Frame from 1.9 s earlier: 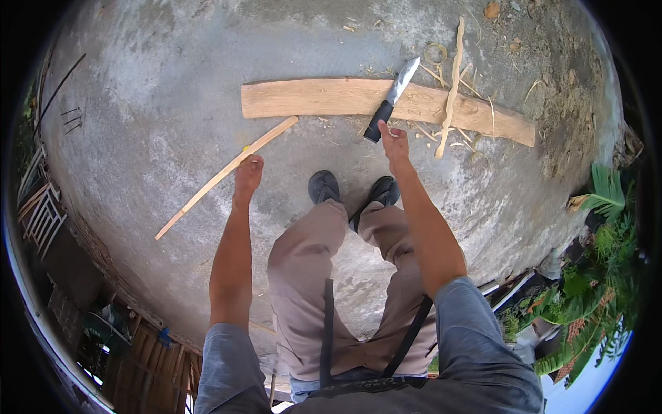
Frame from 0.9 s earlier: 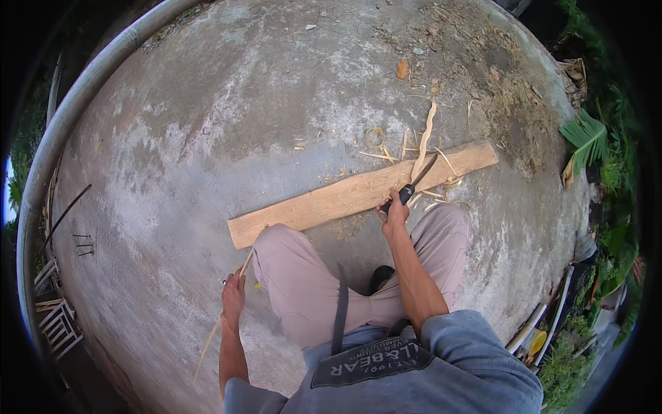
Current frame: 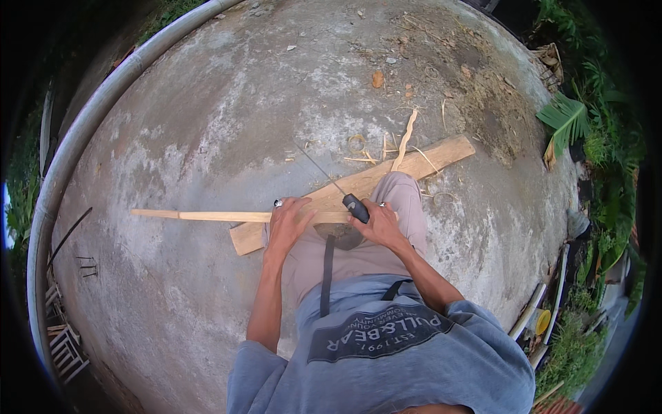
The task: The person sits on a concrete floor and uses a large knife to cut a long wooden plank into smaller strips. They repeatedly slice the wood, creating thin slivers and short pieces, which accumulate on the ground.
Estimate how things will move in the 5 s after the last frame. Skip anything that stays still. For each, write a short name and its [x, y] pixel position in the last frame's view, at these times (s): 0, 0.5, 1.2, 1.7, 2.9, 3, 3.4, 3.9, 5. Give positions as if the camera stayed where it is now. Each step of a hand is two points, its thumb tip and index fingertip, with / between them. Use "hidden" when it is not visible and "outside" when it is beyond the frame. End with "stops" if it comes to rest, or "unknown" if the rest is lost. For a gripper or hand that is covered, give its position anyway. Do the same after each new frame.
large knife with black handle: [344, 194] [394, 176] [442, 150] [423, 172] [343, 218] [346, 215] [349, 211] [349, 211] [341, 215]
long flat wooden strip: [271, 217] [274, 205] [242, 220] [254, 219] [315, 233] [317, 231] [311, 232] [307, 234] [317, 215]
left hand: [314, 211]/[306, 203] [254, 234]/[242, 220] [239, 248]/[225, 242] [248, 245]/[239, 239] [310, 247]/[301, 239] [315, 242]/[306, 234] [299, 254]/[291, 244] [287, 266]/[274, 253] [294, 263]/[281, 255]
right hand: [350, 221]/[361, 209] [399, 203]/[408, 197] [424, 166]/[425, 168] [422, 183]/[421, 188] [351, 234]/[352, 224] [354, 232]/[355, 223] [357, 227]/[359, 218] [354, 229]/[360, 221] [347, 231]/[352, 226]

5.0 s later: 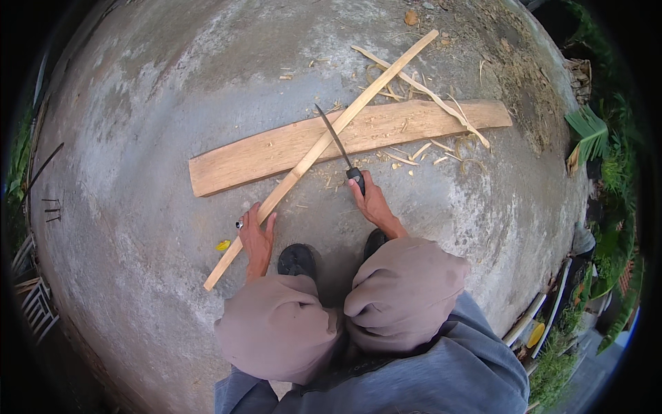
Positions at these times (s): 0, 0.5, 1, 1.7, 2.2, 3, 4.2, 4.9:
large knife with black handle: [346, 159] [363, 154] [347, 158] [333, 162] [329, 163] [325, 160] [328, 159] [334, 162]
long flat wooden strip: [313, 154] [307, 156] [303, 171] [295, 175] [302, 167] [297, 170] [294, 172] [290, 177]
left hand: [273, 216]/[257, 203] [239, 238]/[231, 226] [251, 229]/[236, 209] [291, 186]/[283, 175] [289, 185]/[283, 175] [296, 173]/[286, 181] [296, 175]/[287, 183] [302, 179]/[289, 181]
right hand: [351, 182]/[358, 177] [366, 178]/[373, 175] [352, 181]/[360, 175] [339, 182]/[348, 177] [336, 183]/[347, 179] [332, 183]/[342, 179] [335, 182]/[346, 178] [339, 181]/[347, 177]

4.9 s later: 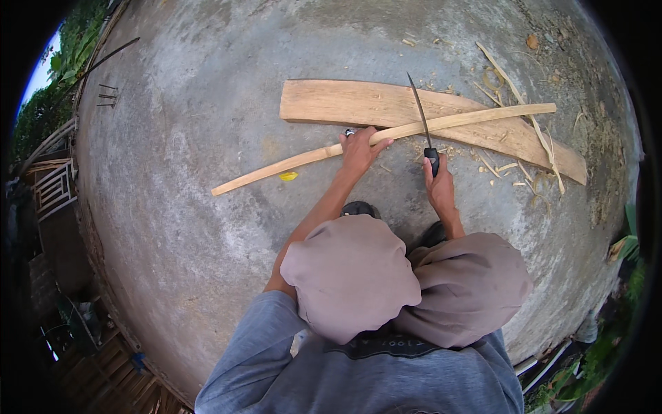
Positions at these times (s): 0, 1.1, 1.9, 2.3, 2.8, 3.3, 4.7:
long flat wooden strip: [381, 136] [400, 129] [395, 132] [387, 133] [390, 132] [388, 134] [382, 136]
left hand: [392, 142]/[378, 140] [379, 144]/[367, 138] [385, 146]/[376, 134] [380, 146]/[374, 129] [373, 148]/[367, 132] stops

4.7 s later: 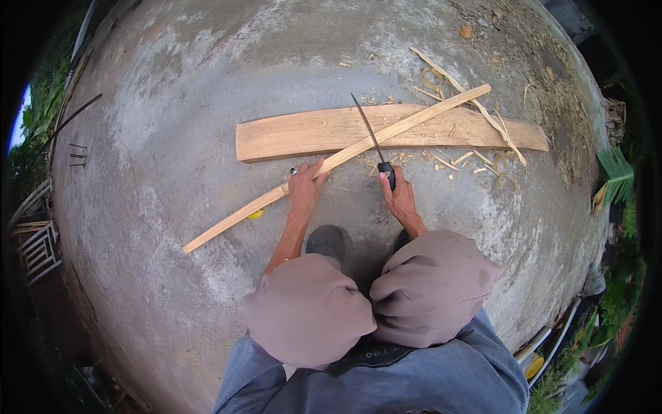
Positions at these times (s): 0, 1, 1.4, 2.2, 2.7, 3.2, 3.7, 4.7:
large knife with black handle: [379, 153] [379, 150] [385, 145] [411, 143] [384, 142] stops
long flat wooden strip: [336, 159] [337, 160] [343, 157] stops
right hand: [379, 175]/[387, 172] [379, 169]/[386, 173] [381, 164]/[390, 168] [387, 168]/[400, 157] [386, 161]/[395, 169] [384, 158]/[391, 166] stops

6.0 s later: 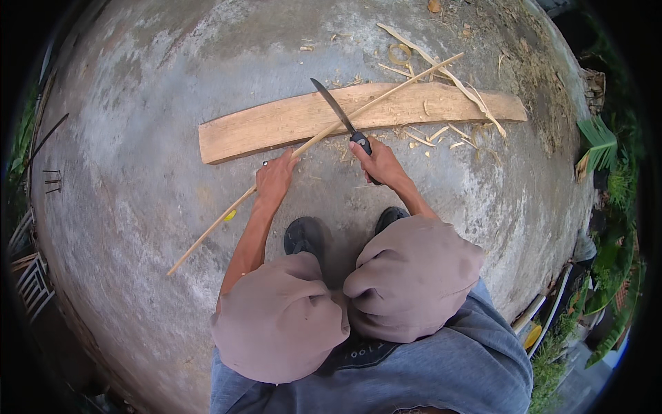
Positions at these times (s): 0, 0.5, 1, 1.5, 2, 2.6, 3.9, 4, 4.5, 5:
large knife with black handle: [350, 127] [353, 131] [349, 122] [364, 120] [351, 129] [361, 132] [349, 124] [362, 98] [352, 126] [350, 125]
left hand: [297, 161]/[290, 156] [298, 160]/[291, 158] [299, 159]/[292, 153] [297, 165]/[290, 163] [296, 164]/[289, 161] [306, 164]/[297, 172] [305, 162]/[293, 174] [304, 162]/[291, 175] [303, 163]/[291, 173] [304, 159]/[292, 168]
right hand: [351, 149]/[363, 156] [352, 148]/[365, 148] [360, 141]/[368, 139] [360, 139]/[364, 147] [352, 146]/[366, 157] [360, 149]/[369, 155] [350, 135]/[361, 146] [359, 123]/[367, 131] [356, 138]/[363, 159] [351, 142]/[363, 154]

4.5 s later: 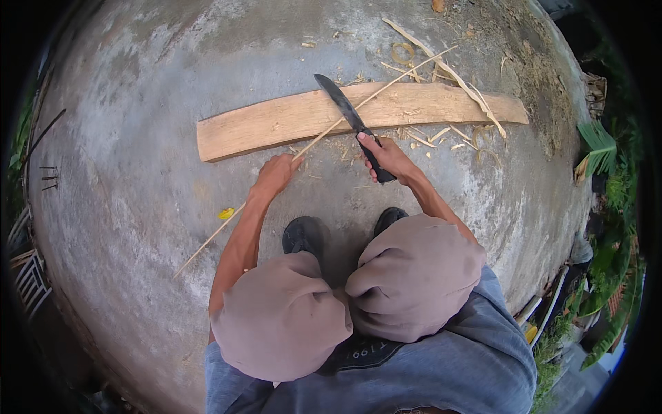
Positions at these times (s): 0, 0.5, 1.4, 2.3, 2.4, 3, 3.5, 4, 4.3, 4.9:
large knife with black handle: [356, 124] [353, 123] [361, 128] [366, 126] [395, 132] [417, 137] stops
long flat wooden strip: [313, 142] [315, 139] [315, 145] [308, 150] [305, 151] [333, 153] [333, 193] [344, 152] [249, 214] [243, 211]
short flat wooden strip piece: hidden hidden hidden hidden hidden hidden hidden hidden [434, 82] [330, 146]
left hand: [303, 160]/[291, 170] [305, 156]/[292, 165] [310, 159]/[295, 162] [311, 154]/[300, 171] [300, 158]/[289, 172] [287, 189]/[276, 211] [321, 200]/[305, 216] [316, 179]/[302, 204] [301, 177]/[284, 194] [310, 163]/[302, 138]
right hand: [359, 136]/[365, 157] [354, 140]/[365, 152] [362, 147]/[375, 156] [371, 140]/[369, 155] [387, 143]/[383, 156] [406, 82]/[384, 90] [349, 109]/[355, 131] [432, 97]/[419, 105] [422, 83]/[403, 102] [334, 157]/[347, 146]

